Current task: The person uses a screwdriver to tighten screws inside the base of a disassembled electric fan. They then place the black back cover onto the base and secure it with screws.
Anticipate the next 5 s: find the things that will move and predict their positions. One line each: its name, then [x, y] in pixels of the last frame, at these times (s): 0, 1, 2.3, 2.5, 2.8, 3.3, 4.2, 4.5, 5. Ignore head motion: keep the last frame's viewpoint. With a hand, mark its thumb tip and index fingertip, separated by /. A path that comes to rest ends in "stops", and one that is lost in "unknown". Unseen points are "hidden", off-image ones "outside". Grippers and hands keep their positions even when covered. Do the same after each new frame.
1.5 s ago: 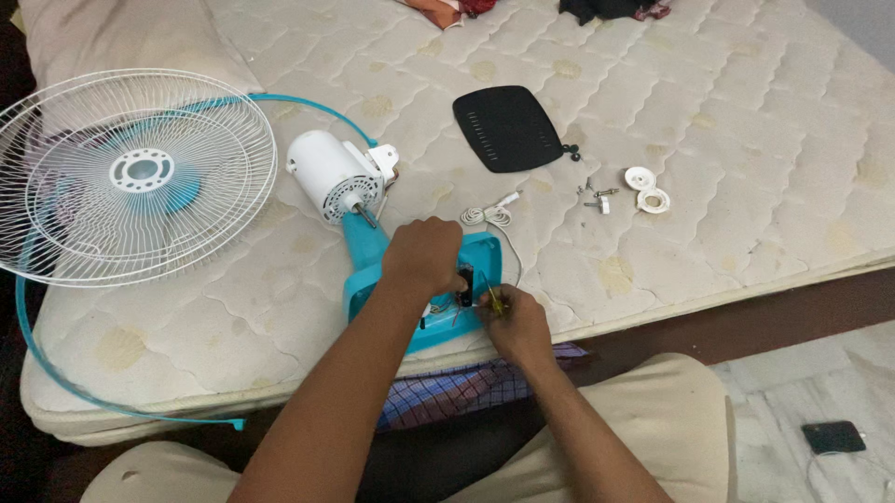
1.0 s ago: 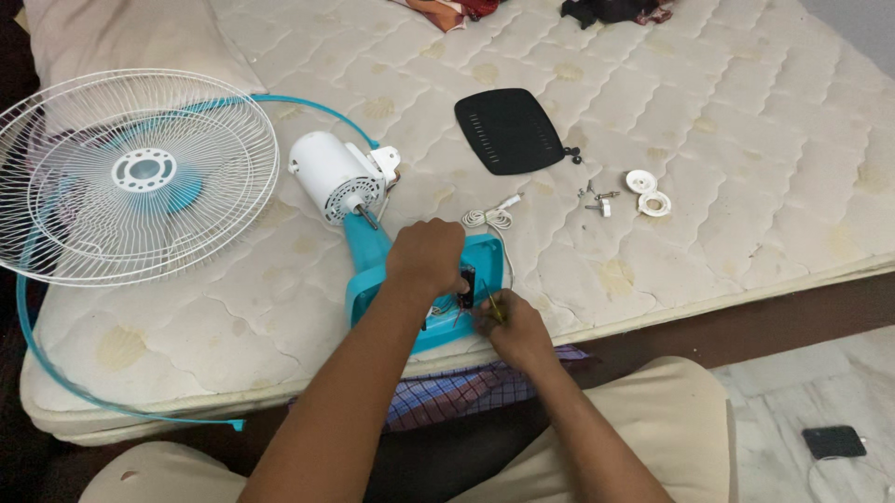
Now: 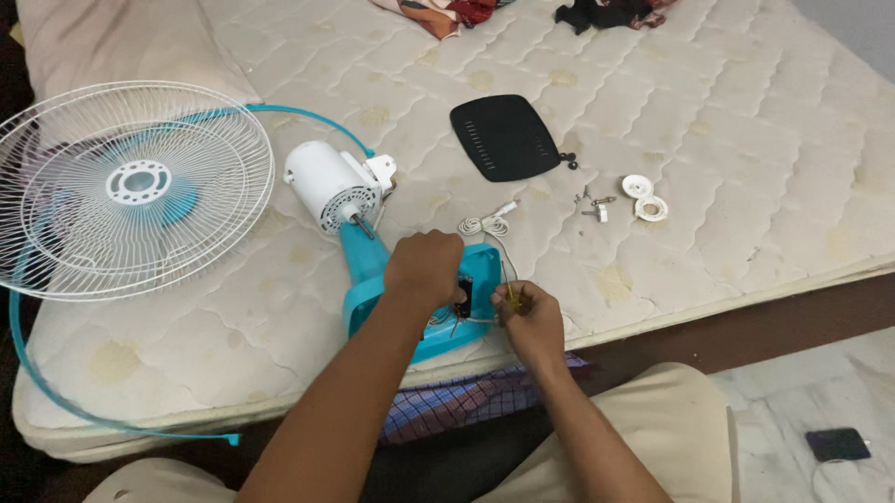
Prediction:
yellow-handled screwdriver: [512, 295] [603, 252] [497, 287] [492, 289] [496, 285] [487, 291] [485, 291] [483, 288] [495, 290]
right hand: [493, 294]/[495, 292] [578, 243]/[573, 249] [470, 280]/[478, 273] [468, 281]/[476, 271] [470, 280]/[474, 273] [475, 283]/[475, 277] [468, 281]/[473, 278] [469, 275]/[481, 286] [469, 280]/[475, 275]

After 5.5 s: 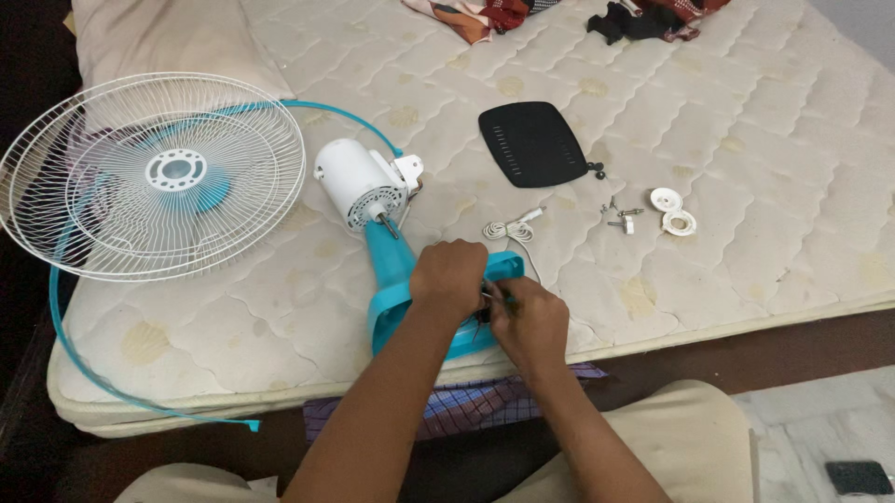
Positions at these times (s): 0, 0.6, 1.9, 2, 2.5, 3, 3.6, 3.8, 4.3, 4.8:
yellow-handled screwdriver: [506, 296] [559, 292] [531, 306] [529, 307] [529, 312] [536, 311] [528, 304] [529, 310] stops
right hand: [492, 289]/[498, 287] [544, 310]/[551, 286] [528, 299]/[523, 308] [529, 299]/[523, 311] [513, 314]/[532, 308] [518, 299]/[529, 302] [516, 295]/[526, 311] [509, 300]/[523, 304] [508, 302]/[517, 298] [508, 301]/[516, 299]

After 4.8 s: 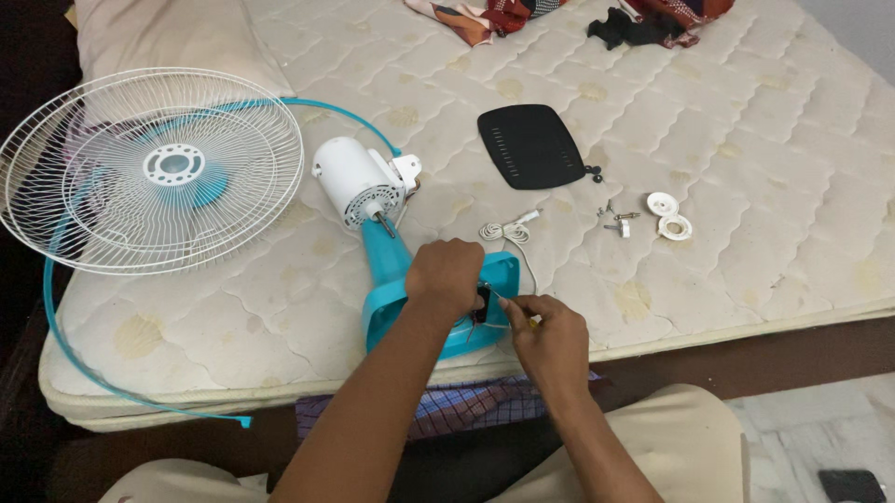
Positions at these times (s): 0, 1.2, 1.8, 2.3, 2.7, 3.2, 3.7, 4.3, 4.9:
right hand: [503, 302]/[511, 300] [493, 313]/[511, 297] [502, 297]/[510, 304] [503, 307]/[507, 301] [507, 299]/[507, 320] [502, 307]/[507, 306] [497, 314]/[515, 309] [509, 303]/[506, 325] [504, 309]/[511, 304]

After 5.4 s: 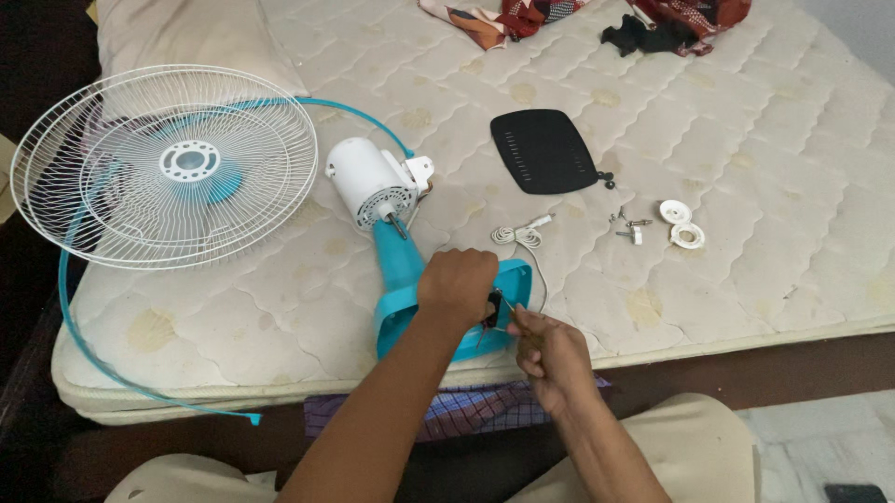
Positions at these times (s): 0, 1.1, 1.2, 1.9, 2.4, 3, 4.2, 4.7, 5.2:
yellow-handled screwdriver: [524, 326] [623, 235] [616, 233] [623, 270] [544, 338] [525, 339] stops
right hand: [522, 309]/[516, 318] [608, 235]/[618, 231] [605, 232]/[616, 231] [600, 272]/[603, 271] [524, 346]/[520, 339] [503, 347]/[500, 341] [491, 341]/[495, 338] stops

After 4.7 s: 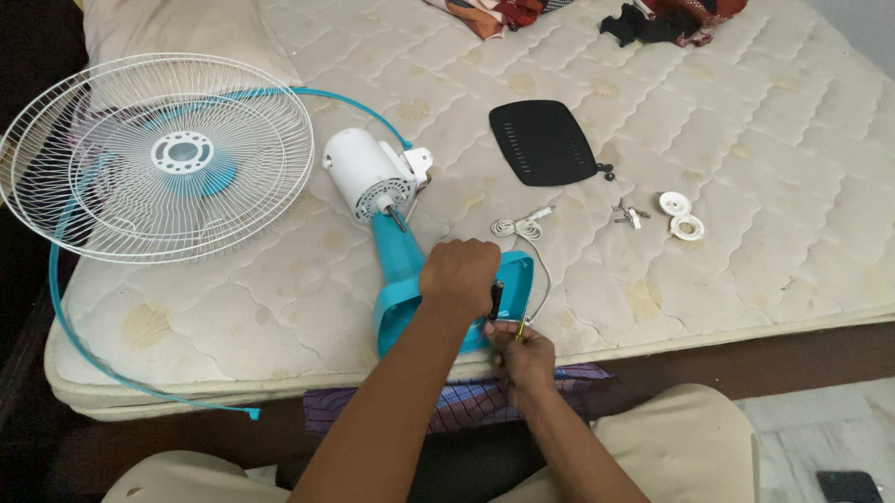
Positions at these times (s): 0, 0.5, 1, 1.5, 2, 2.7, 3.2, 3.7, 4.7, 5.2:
yellow-handled screwdriver: [520, 331] [520, 332] [521, 330] [519, 329] [520, 329] [521, 331] [529, 362] [526, 356] stops
right hand: [487, 329]/[492, 330] [487, 325]/[493, 330] [488, 324]/[493, 328] [487, 325]/[492, 327] [486, 322]/[492, 324] [488, 330]/[494, 329] [527, 374]/[533, 354] [521, 354]/[521, 352] [516, 352]/[517, 349] [516, 349]/[516, 350]

